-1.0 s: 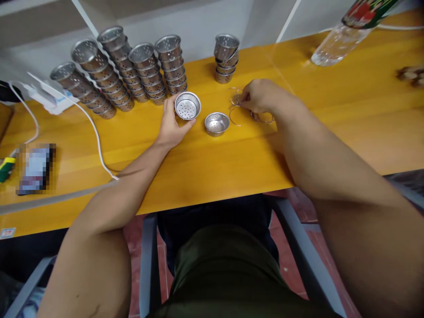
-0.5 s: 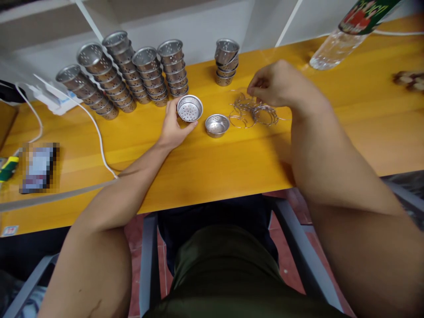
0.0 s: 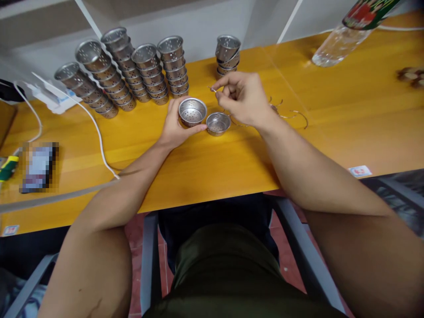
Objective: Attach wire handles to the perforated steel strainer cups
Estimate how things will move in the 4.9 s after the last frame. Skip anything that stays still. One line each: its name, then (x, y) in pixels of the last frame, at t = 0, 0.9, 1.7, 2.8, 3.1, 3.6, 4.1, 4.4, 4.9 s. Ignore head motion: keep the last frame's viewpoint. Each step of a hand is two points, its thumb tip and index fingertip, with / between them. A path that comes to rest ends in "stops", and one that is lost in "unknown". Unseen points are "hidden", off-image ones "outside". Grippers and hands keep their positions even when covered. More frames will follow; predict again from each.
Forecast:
curved wire handle: (219, 93) (204, 110) (193, 117) (192, 121) stops
left hand: (202, 131)/(189, 99) (206, 136)/(195, 106) (197, 128)/(190, 104) (205, 125)/(191, 102) (203, 126)/(192, 101) (204, 131)/(194, 103) stops
right hand: (207, 99)/(210, 96) (197, 115)/(195, 112) (190, 122)/(191, 119) (192, 125)/(198, 118) (190, 126)/(198, 119) (194, 127)/(199, 120) stops

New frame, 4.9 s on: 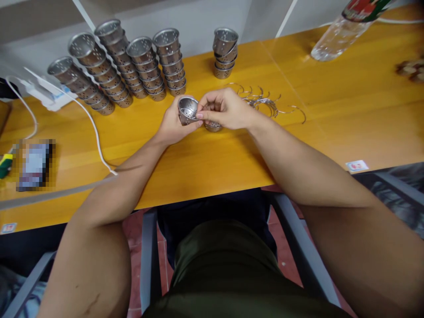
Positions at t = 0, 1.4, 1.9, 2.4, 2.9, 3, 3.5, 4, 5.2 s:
perforated steel strainer cup: (188, 110) hidden (259, 69) (243, 65) stops
perforated steel strainer cup: (213, 125) (213, 125) (213, 125) (217, 118) (208, 122) (205, 121) (193, 111) (191, 111) (189, 107)
curved wire handle: hidden hidden hidden hidden hidden hidden (245, 78) (211, 88) (212, 94)
left hand: (200, 126)/(192, 101) (197, 120)/(188, 96) (197, 120)/(191, 99) (208, 135)/(211, 113) (208, 137)/(202, 118) (207, 138)/(200, 105) (203, 127)/(192, 99) (203, 125)/(190, 98) (203, 121)/(190, 89)

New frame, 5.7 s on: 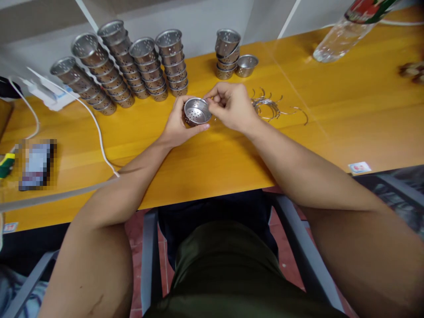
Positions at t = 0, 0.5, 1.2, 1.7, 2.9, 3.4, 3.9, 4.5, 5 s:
perforated steel strainer cup: (195, 110) (197, 112) (192, 113) (196, 114) (196, 122) stops
curved wire handle: (209, 105) (200, 107) (203, 105) (209, 96) hidden (198, 117) (200, 120) stops
right hand: (195, 103)/(203, 104) (195, 106)/(197, 106) (200, 112)/(203, 113) (214, 89)/(206, 95) (195, 112)/(185, 106) (192, 114)/(187, 113) (195, 120)/(201, 116) (195, 122)/(203, 117) (194, 128)/(205, 120)

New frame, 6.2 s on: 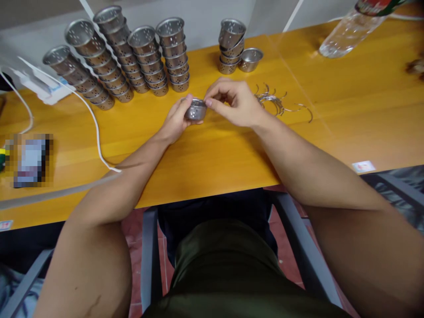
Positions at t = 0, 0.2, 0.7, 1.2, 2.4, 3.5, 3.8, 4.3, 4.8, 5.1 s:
perforated steel strainer cup: (195, 110) (194, 109) (195, 109) (284, 15) (256, 48) stops
perforated steel strainer cup: (170, 30) (170, 30) (170, 30) (170, 30) (170, 30) outside (197, 99) (196, 104) stops
left hand: (192, 87)/(198, 104) (192, 87)/(197, 103) (198, 99)/(200, 100) (196, 98)/(199, 100) (198, 105)/(199, 102) (202, 113)/(195, 96) (209, 118)/(195, 89) (207, 119)/(192, 89) stops
right hand: (197, 111)/(207, 103) (197, 123)/(204, 113) (199, 125)/(204, 119) (279, 37)/(278, 30) (200, 36)/outside (167, 86)/(180, 76) (195, 115)/(207, 108) (244, 109)/(244, 109) unknown

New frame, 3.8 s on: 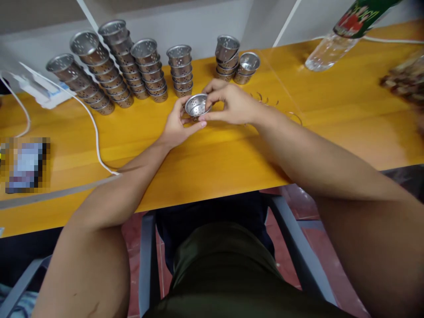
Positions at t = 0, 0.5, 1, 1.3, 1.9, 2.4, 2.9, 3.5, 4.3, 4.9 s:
perforated steel strainer cup: (196, 107) (195, 111) (195, 112) (195, 111) (195, 115) (197, 118) (200, 120) (195, 122) stops
curved wire handle: hidden hidden hidden hidden (225, 112) (215, 117) (204, 114) (203, 124) (200, 126) (201, 128)
left hand: (207, 124)/(194, 97) (205, 125)/(191, 97) (205, 126)/(190, 99) (206, 126)/(191, 100) (207, 131)/(194, 105) (210, 135)/(198, 111) (210, 140)/(201, 107) (207, 133)/(201, 119) (202, 138)/(198, 119) (206, 138)/(199, 115)
right hand: (195, 122)/(206, 115) (240, 116)/(240, 116) unknown

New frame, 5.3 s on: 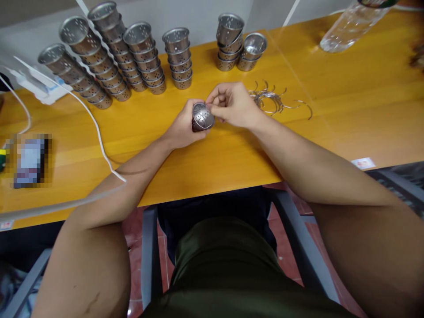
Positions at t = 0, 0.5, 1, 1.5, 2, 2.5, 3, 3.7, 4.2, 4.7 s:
perforated steel strainer cup: (202, 117) (194, 108) (192, 106) (191, 107) (195, 110) (192, 108) (191, 106) (284, 48) (276, 58) (281, 54)
curved wire handle: (201, 125) (197, 113) (195, 112) (195, 114) hidden hidden hidden hidden hidden hidden
left hand: (212, 134)/(204, 105) (208, 123)/(195, 97) (203, 122)/(190, 93) (202, 123)/(189, 94) (207, 126)/(196, 98) (204, 122)/(193, 96) (202, 122)/(191, 94) (200, 119)/(192, 96) stops
right hand: (195, 112)/(207, 106) (199, 112)/(206, 108) (204, 116)/(198, 112) (201, 119)/(197, 112) (203, 124)/(202, 115) (199, 120)/(195, 108) (201, 118)/(197, 113) (284, 65)/(285, 58) (270, 72)/(274, 66) (227, 65)/(230, 41)

